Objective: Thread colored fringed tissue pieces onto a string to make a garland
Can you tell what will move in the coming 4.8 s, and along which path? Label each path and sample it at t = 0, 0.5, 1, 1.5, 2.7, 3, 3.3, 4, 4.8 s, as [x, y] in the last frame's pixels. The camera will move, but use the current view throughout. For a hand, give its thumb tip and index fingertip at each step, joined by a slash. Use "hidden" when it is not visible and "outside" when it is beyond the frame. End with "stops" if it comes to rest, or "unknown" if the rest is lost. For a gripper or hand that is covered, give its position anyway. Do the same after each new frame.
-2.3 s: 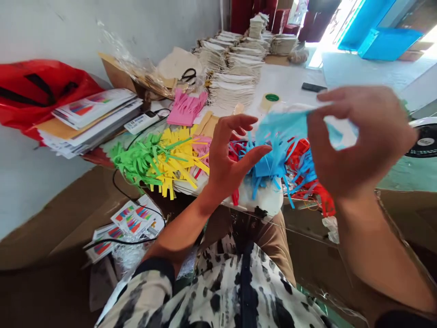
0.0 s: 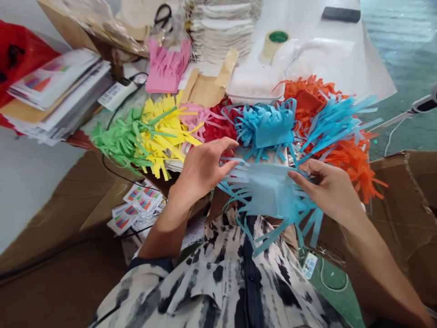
blue fringed tissue piece: [268, 190] [274, 184] [262, 186] [270, 187] [267, 182] [267, 181] [279, 181] [280, 180] [266, 179]
left hand: [240, 162]/[241, 148] [265, 197]/[274, 185] [217, 184]/[232, 171] [252, 193]/[259, 190] [253, 175]/[249, 179] [253, 174]/[248, 177] [262, 180]/[269, 182] [268, 189]/[270, 188] [254, 195]/[263, 195]
right hand: [289, 174]/[305, 184] [274, 194]/[280, 173] [286, 200]/[277, 191] [287, 197]/[279, 192] [280, 182]/[288, 186] [278, 179]/[289, 187] [300, 174]/[304, 171] [287, 205]/[278, 194] [282, 199]/[266, 189]

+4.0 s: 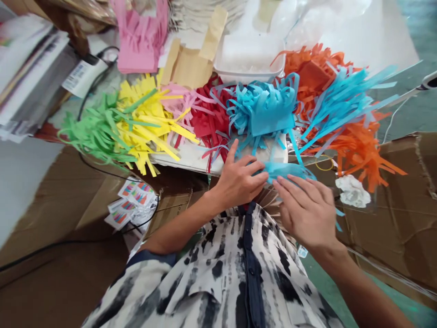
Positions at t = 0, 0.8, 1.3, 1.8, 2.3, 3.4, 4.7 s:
blue fringed tissue piece: [279, 171] [263, 171] [263, 168] [262, 175] [263, 173] [256, 171] [259, 179]
left hand: [265, 182]/[268, 180] [251, 190]/[260, 189] [253, 191]/[267, 182] [251, 185]/[254, 183] [247, 170]/[243, 171] [221, 165]/[225, 171] [251, 184]/[253, 182]
right hand: [287, 199]/[276, 187] [281, 191]/[264, 181] [280, 189]/[270, 173] [274, 187]/[269, 182] [278, 173]/[283, 175] [293, 184]/[282, 179] [268, 186]/[265, 183]

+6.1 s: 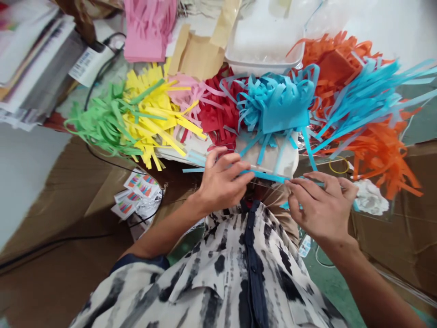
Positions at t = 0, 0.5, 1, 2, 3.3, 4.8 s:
blue fringed tissue piece: [268, 177] [271, 177] [269, 176] [267, 185] [228, 157] [200, 164]
left hand: [245, 178]/[254, 176] [265, 175]/[261, 174] [259, 169]/[252, 167] [266, 193]/[257, 191] [239, 139]/[230, 141] [204, 143]/[204, 137]
right hand: [292, 189]/[289, 185] [278, 180]/[278, 180] [282, 177]/[286, 179] [282, 184]/[269, 184] [273, 146]/[262, 123] [231, 65]/[229, 66]

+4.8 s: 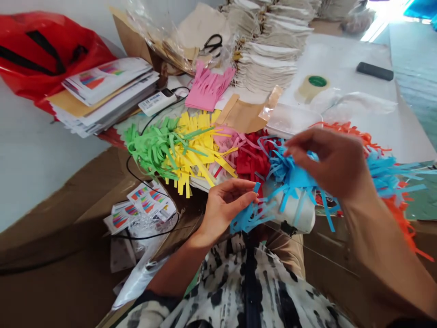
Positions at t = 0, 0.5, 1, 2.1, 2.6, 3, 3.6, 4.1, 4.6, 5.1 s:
blue fringed tissue piece: [249, 210] [269, 225] [272, 242] [264, 250] [295, 245] [340, 250] [300, 243] [283, 216] [249, 165] [299, 127]
stack of blue fringed tissue: [292, 171] [292, 171] [292, 171] [292, 171] [292, 171] [292, 171] [292, 171] [292, 171] [316, 154] [358, 184]
left hand: [258, 195]/[253, 187] [277, 233]/[270, 227] [277, 247]/[273, 242] [296, 255]/[288, 245] [305, 252]/[292, 256] [303, 257]/[298, 258] [311, 254]/[308, 237] [282, 220]/[276, 231] [256, 145]/[256, 155] [303, 124]/[308, 134]
right hand: [289, 148]/[286, 147] [279, 225]/[278, 226] [281, 244]/[281, 247] [295, 249]/[294, 254] [324, 237]/[310, 235] [414, 232]/[395, 236] [325, 233]/[306, 231] [308, 190]/[310, 176] [362, 134]/[352, 129] outside/[426, 167]

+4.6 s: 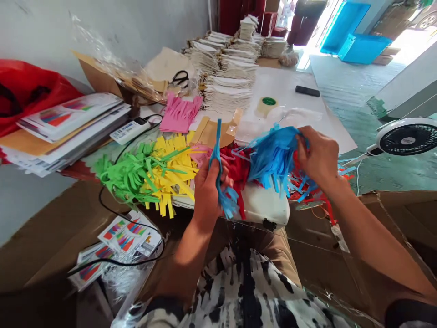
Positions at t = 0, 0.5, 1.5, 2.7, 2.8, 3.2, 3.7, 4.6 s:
blue fringed tissue piece: [220, 173] [256, 138] hidden hidden hidden hidden hidden hidden
stack of blue fringed tissue: [274, 157] [305, 174] [273, 156] [276, 164] stops
red fringed tissue piece: hidden hidden hidden [226, 173] [225, 171] [219, 170] [217, 174] [216, 175]
left hand: [222, 156]/[225, 164] [258, 136]/[264, 142] [241, 167]/[248, 160] [221, 173]/[223, 174] [222, 169]/[223, 170] [222, 165]/[220, 163] [217, 169]/[217, 165] [212, 177]/[213, 176]
right hand: [298, 138]/[293, 135] [343, 159]/[338, 154] [288, 133]/[283, 126] [238, 177]/[233, 166] [236, 174]/[231, 163] [223, 168]/[217, 156] [219, 170]/[217, 173] [223, 174]/[218, 177]

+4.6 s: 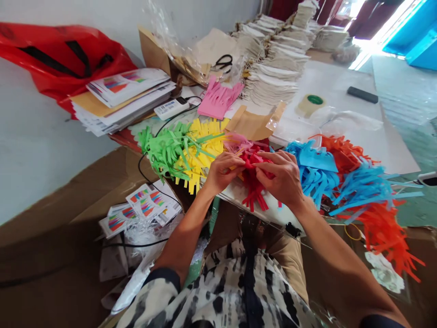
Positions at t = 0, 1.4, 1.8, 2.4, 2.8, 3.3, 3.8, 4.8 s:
red fringed tissue piece: [251, 166] [314, 130] [363, 186] [364, 273] [345, 280] [309, 230] [301, 226] [294, 220]
left hand: [246, 167]/[247, 166] [243, 158]/[246, 158] [265, 175]/[280, 174] [398, 299]/[364, 279] [369, 292]/[340, 259] [311, 267]/[324, 227] [289, 238]/[302, 231] [283, 211]/[274, 214]
right hand: [258, 167]/[252, 168] [353, 110]/[341, 115] [435, 197]/[419, 189] [411, 286]/[382, 230] [383, 280]/[375, 275] [316, 221]/[325, 229] [310, 249]/[300, 230] [310, 222]/[314, 232]

